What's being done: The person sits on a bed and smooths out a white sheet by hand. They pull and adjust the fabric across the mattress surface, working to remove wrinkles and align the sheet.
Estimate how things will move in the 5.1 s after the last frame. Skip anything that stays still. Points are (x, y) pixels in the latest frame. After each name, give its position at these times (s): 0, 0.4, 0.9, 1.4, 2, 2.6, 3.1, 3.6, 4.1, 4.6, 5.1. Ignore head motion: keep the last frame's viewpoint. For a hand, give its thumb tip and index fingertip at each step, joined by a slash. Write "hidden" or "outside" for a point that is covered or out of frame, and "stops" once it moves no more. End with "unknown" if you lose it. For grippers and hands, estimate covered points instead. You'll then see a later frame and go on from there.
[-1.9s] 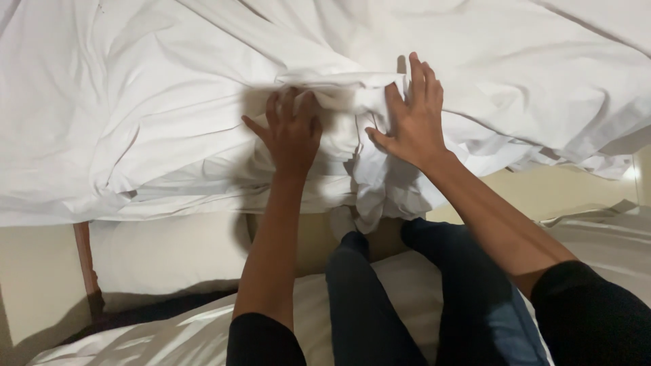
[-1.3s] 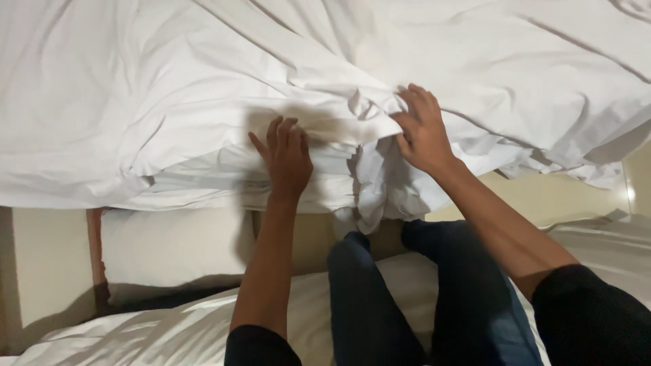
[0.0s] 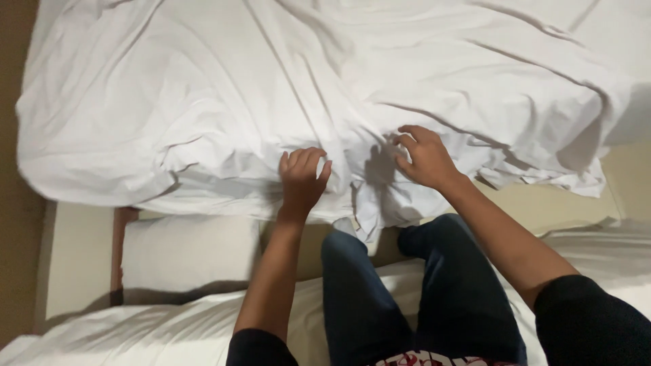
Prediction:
white bed sheet: (310, 76) (336, 66) (341, 72) (328, 76) (324, 83) (313, 109) (313, 109) (313, 109) (313, 109) (313, 109) (286, 113)
left hand: (328, 163)/(322, 155) (388, 144)/(386, 135) (393, 126)/(394, 111) (388, 129)/(384, 127) (363, 162)/(357, 160) (365, 169)/(361, 153) (381, 196)/(377, 178) (364, 208)/(360, 189) (331, 200)/(329, 187) (285, 179)/(283, 166) (265, 152)/(262, 139)
right hand: (397, 157)/(397, 142) (442, 135)/(444, 128) (432, 127)/(433, 118) (424, 123)/(424, 120) (407, 152)/(408, 150) (422, 156)/(418, 137) (443, 189)/(443, 170) (436, 204)/(438, 183) (396, 191)/(393, 172) (332, 160)/(327, 145) (306, 157)/(296, 135)

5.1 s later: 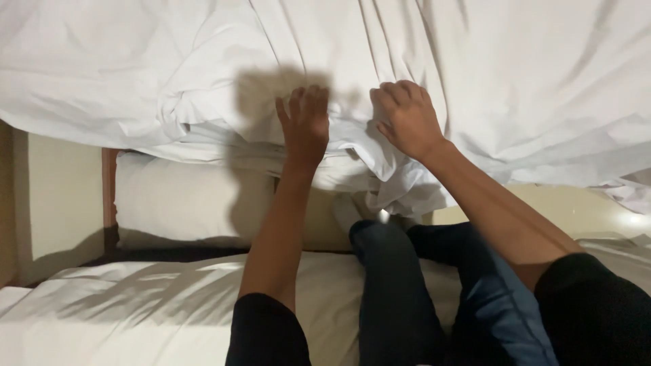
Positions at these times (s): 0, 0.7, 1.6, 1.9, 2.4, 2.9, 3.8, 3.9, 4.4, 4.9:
white bed sheet: (366, 56) (358, 62) (391, 19) stops
left hand: (323, 109)/(323, 89) (292, 138)/(287, 135) (345, 103)/(334, 78) (353, 69)/(335, 27) (304, 18)/outside (75, 12)/outside outside outside outside outside
right hand: (380, 126)/(375, 93) (349, 143)/(351, 143) (400, 99)/(400, 57) (432, 54)/outside outside outside outside outside outside outside

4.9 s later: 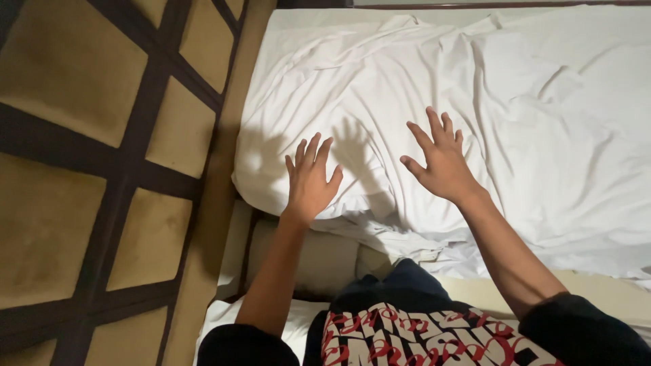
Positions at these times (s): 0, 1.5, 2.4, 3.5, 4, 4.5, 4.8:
white bed sheet: (463, 142) (463, 142) (463, 142) (414, 181) (409, 179) (409, 176) (403, 181)
left hand: (339, 169)/(328, 140) (376, 211)/(374, 191) (348, 238)/(347, 221) (344, 191)/(340, 191) (347, 195)/(344, 186) (334, 198)/(334, 192) (325, 223)/(326, 221)
right hand: (402, 161)/(409, 126) (405, 217)/(413, 194) (383, 243)/(402, 217) (386, 195)/(385, 192) (368, 203)/(371, 196) (375, 203)/(376, 196) (363, 238)/(365, 236)

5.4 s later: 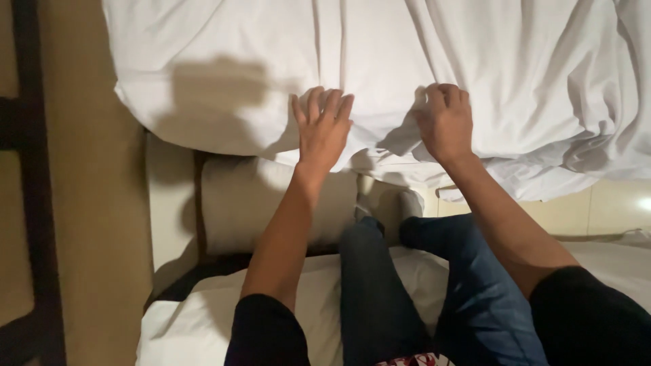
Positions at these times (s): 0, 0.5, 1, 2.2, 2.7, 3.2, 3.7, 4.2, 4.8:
white bed sheet: (427, 66) (428, 64) (406, 69) (382, 74) (380, 70) (467, 25) stops
left hand: (351, 122)/(349, 99) (322, 116)/(318, 116) (284, 127)/(278, 111) (216, 108)/(217, 107) (199, 141)/(182, 128) (281, 201)/(255, 175) (339, 271)/(309, 242) (377, 320)/(355, 302) (399, 306)/(381, 284)
right hand: (418, 114)/(427, 89) (405, 122)/(403, 118) (355, 128)/(356, 113) (266, 109)/(260, 103) (257, 125)/(246, 111) (367, 171)/(370, 131) (470, 246)/(483, 203) (526, 288)/(549, 247) (537, 288)/(557, 243)

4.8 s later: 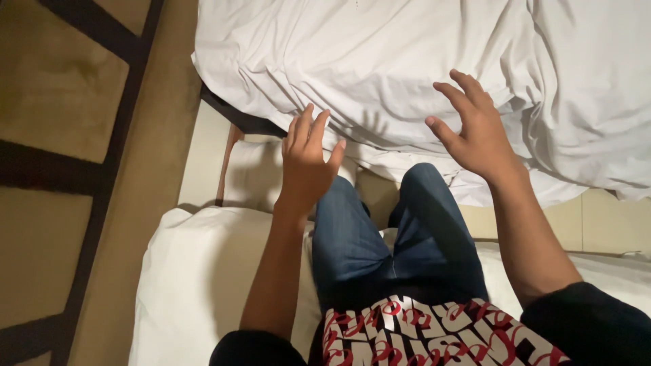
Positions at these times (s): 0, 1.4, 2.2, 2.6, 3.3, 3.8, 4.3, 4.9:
left hand: (341, 144)/(326, 112) outside outside outside outside outside outside outside
right hand: (428, 120)/(437, 87) outside outside outside outside outside outside outside

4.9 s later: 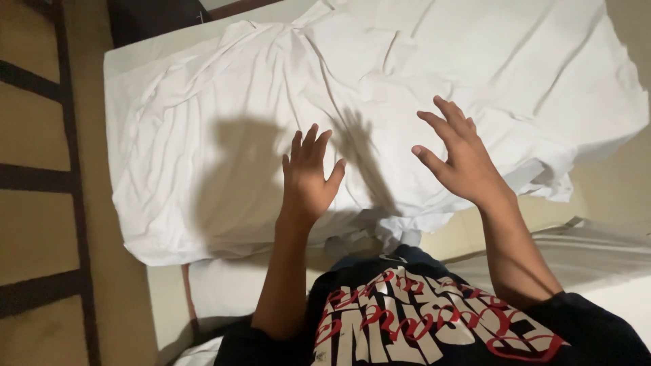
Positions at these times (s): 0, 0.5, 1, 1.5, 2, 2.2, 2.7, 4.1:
left hand: (343, 164)/(327, 132) (418, 163)/(394, 137) (418, 174)/(392, 147) (398, 187)/(375, 159) (410, 186)/(390, 156) (426, 180)/(404, 151) (502, 158)/(481, 130) (501, 167)/(479, 136)
right hand: (413, 150)/(420, 114) (485, 141)/(486, 104) (480, 153)/(475, 116) (464, 165)/(462, 129) (491, 161)/(494, 122) (510, 151)/(513, 112) (592, 126)/(589, 86) (581, 135)/(577, 97)

